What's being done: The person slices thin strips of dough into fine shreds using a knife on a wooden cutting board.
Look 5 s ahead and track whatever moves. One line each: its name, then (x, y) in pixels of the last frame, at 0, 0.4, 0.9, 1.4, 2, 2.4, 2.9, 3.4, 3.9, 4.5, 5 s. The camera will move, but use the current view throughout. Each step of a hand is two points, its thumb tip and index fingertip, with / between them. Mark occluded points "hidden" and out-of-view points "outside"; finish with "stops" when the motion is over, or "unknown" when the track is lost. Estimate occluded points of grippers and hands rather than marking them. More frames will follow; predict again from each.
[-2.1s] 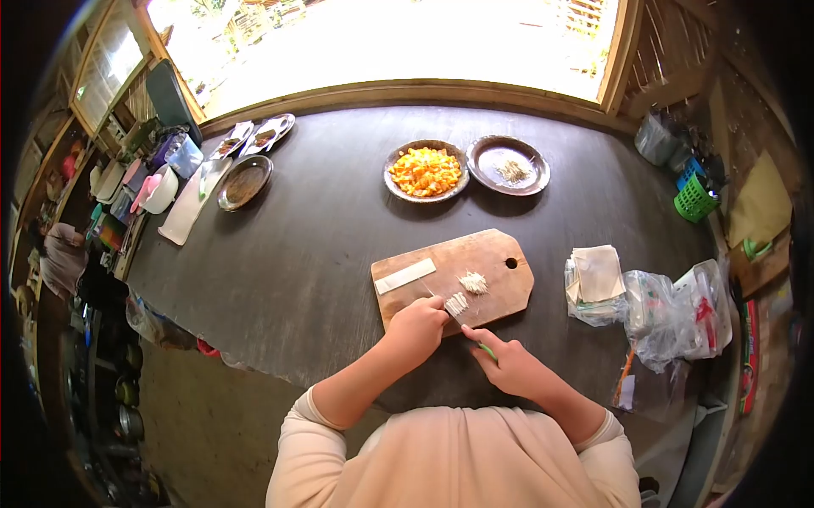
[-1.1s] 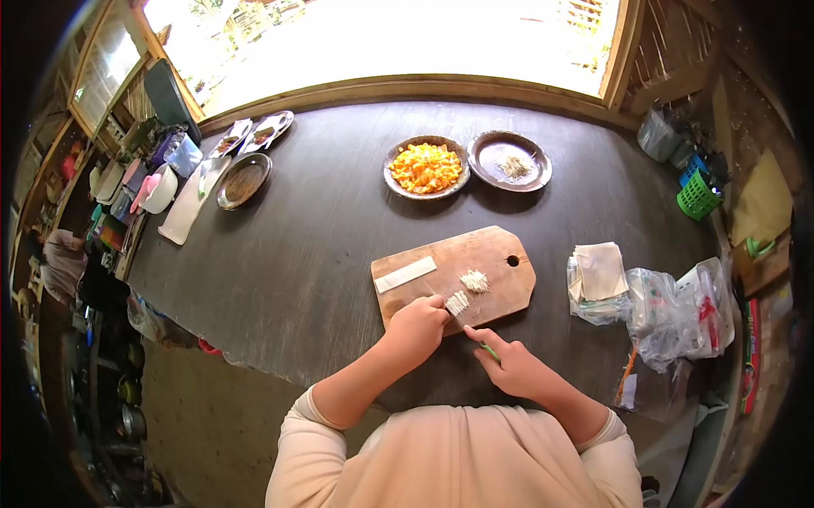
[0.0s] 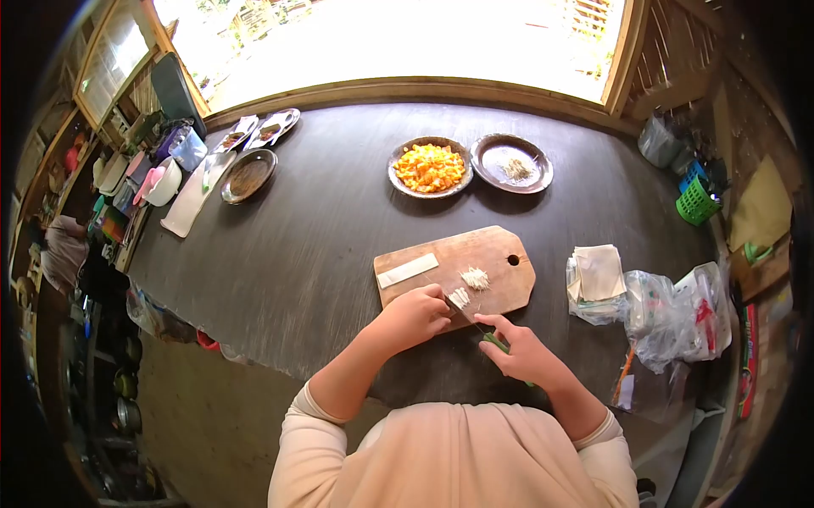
green-handled knife: (477, 324) (486, 320) (495, 307) (491, 308) (482, 317) stops
bunch of dough shreds: (459, 297) (471, 288) (482, 276) stops
right hand: (484, 343)/(479, 316) (496, 338)/(488, 311) (504, 329)/(497, 302) (504, 329)/(497, 302) (492, 340)/(483, 313) (494, 337)/(486, 312) (486, 344)/(480, 321) stops

